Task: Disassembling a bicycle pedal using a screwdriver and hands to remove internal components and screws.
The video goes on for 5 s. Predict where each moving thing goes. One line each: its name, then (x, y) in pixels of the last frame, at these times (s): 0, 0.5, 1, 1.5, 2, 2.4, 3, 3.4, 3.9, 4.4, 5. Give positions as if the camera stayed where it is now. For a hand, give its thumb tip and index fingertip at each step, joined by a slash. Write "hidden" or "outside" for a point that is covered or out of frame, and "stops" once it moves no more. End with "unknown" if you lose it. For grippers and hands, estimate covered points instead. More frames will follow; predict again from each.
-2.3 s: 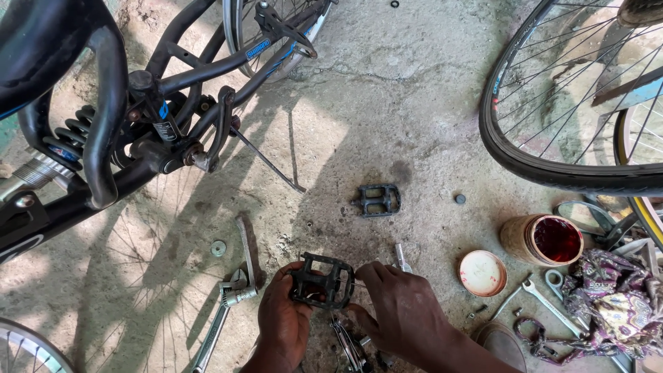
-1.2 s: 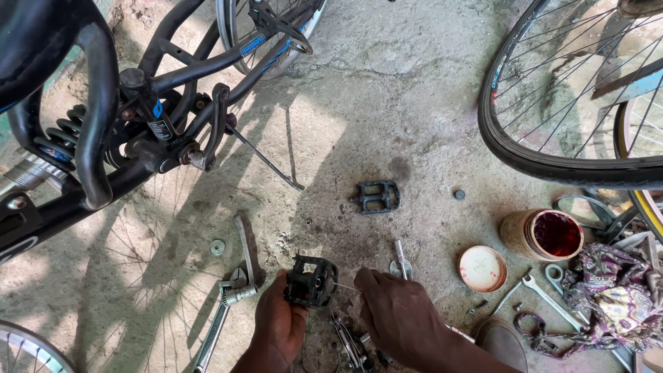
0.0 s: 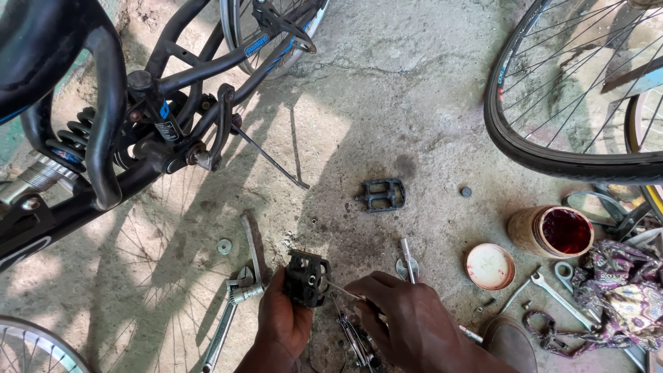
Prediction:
black bicycle pedal with orange reflector: (308, 279) (315, 282) (316, 284) (318, 283) (319, 284) (318, 284) (317, 285) (315, 285) (316, 285) (318, 284) (322, 281)

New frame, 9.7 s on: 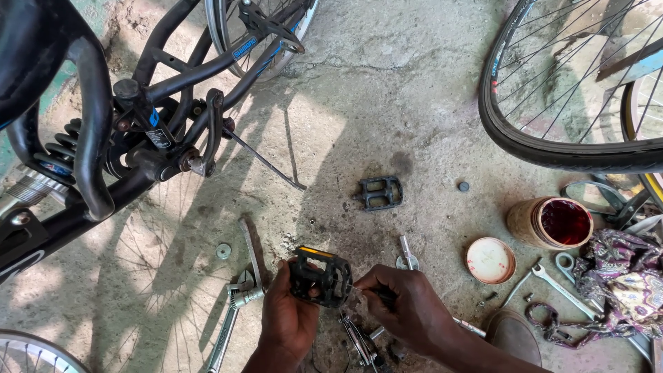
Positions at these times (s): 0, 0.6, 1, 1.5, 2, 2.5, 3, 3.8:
black bicycle pedal with orange reflector: (320, 277) (320, 282) (303, 279) (307, 280) (311, 282) (309, 284) (299, 246) (307, 264)
small screwdriver with black handle: (375, 290) (375, 292) (384, 291) (367, 299) (372, 297) (370, 304) (417, 271) (401, 281)
left hand: (280, 263)/(297, 260) (278, 265)/(303, 268) (274, 264)/(294, 258) (280, 264)/(300, 259) (282, 265)/(306, 263) (285, 266)/(306, 264) (264, 238)/(279, 236) (280, 261)/(294, 256)
right hand: (373, 303)/(360, 296) (370, 305)/(358, 299) (381, 306)/(370, 297) (362, 309)/(353, 298) (367, 307)/(356, 302) (367, 312)/(355, 309) (403, 282)/(397, 279) (397, 290)/(388, 287)

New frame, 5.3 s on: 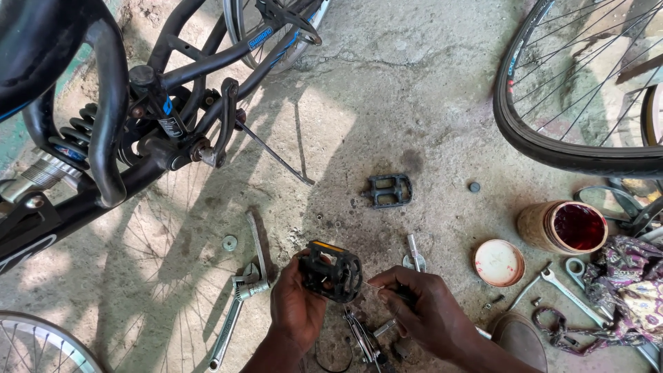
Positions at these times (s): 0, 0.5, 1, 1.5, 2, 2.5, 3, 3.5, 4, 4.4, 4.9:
black bicycle pedal with orange reflector: (330, 273) (331, 274) (331, 275) (329, 274) (327, 279) (328, 275) (326, 276) (325, 278) (326, 279) (316, 273) (347, 313)
small screwdriver with black handle: (395, 290) (394, 292) (395, 294) (392, 296) (389, 306) (390, 301) (387, 299) (385, 299) (383, 300) (398, 299) (392, 292)
left hand: (294, 258)/(310, 251) (288, 256)/(314, 261) (290, 256)/(312, 259) (292, 256)/(310, 255) (290, 254)/(314, 256) (288, 255)/(310, 257) (290, 257)/(312, 252) (285, 258)/(310, 254) (285, 254)/(313, 260) (294, 259)/(303, 258) (349, 275)/(355, 282)
right hand: (384, 298)/(373, 292) (384, 303)/(372, 295) (383, 304)/(372, 297) (380, 304)/(369, 298) (381, 311)/(367, 307) (379, 306)/(369, 301) (380, 307)/(368, 300) (379, 308)/(368, 300) (378, 309)/(366, 301) (390, 305)/(379, 300) (391, 278)/(385, 275)

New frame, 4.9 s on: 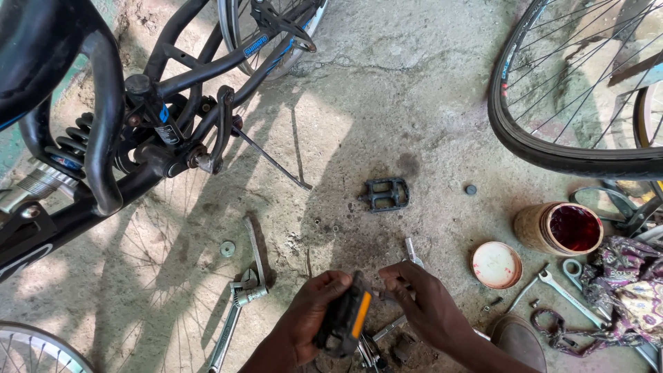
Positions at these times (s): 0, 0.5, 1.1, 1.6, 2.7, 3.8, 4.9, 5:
black bicycle pedal with orange reflector: (345, 316) (371, 340) (390, 284) (372, 283) (412, 262) (407, 273) (399, 272) (398, 272)
small screwdriver with black handle: (390, 295) (372, 294) hidden hidden (396, 287) (354, 278) (344, 266) (338, 262)
left hand: (346, 278)/(352, 285) (363, 297)/(366, 292) (349, 278)/(370, 283) (362, 295)/(360, 273) (377, 292)/(380, 278) (363, 287)/(359, 274) (343, 272)/(349, 254) (347, 271)/(333, 236)
right hand: (388, 281)/(383, 278) (377, 308)/(382, 316) (415, 268)/(410, 271) (407, 276)/(399, 281) (427, 270)/(416, 262) (425, 281)/(409, 269) (418, 279)/(402, 267) (416, 280)/(400, 267)

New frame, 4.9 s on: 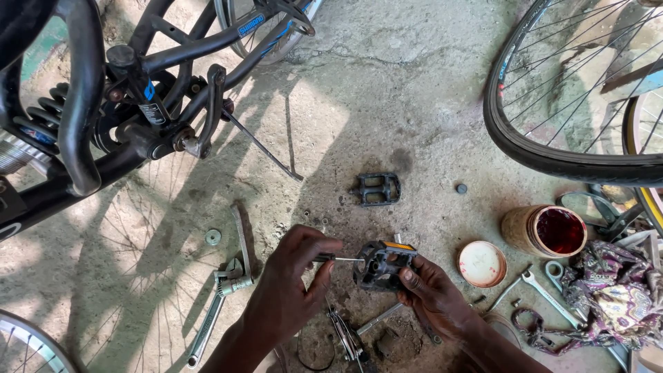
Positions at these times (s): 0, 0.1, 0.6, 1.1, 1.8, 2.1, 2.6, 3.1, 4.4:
black bicycle pedal with orange reflector: (384, 267) (384, 267) (371, 277) (361, 280) (369, 282) (369, 285) (369, 283) (368, 277) (364, 275)
small screwdriver with black handle: (330, 258) (324, 253) (315, 261) (301, 254) (308, 264) (313, 268) (322, 266) (313, 260) (309, 254)
left hand: (329, 264)/(336, 246) (334, 263)/(321, 227) (339, 264)/(344, 275) (321, 258)/(337, 269) (330, 264)/(351, 262) (345, 271)/(342, 241) (333, 268)/(334, 267) (325, 265)/(323, 249) (315, 259)/(321, 245)
right hand: (403, 275)/(388, 262) (401, 275)/(386, 262) (388, 283)/(374, 273) (379, 289)/(366, 278) (386, 289)/(373, 288) (387, 289)/(375, 291) (388, 289)/(376, 290) (388, 285)/(379, 288) (388, 279)/(379, 288)

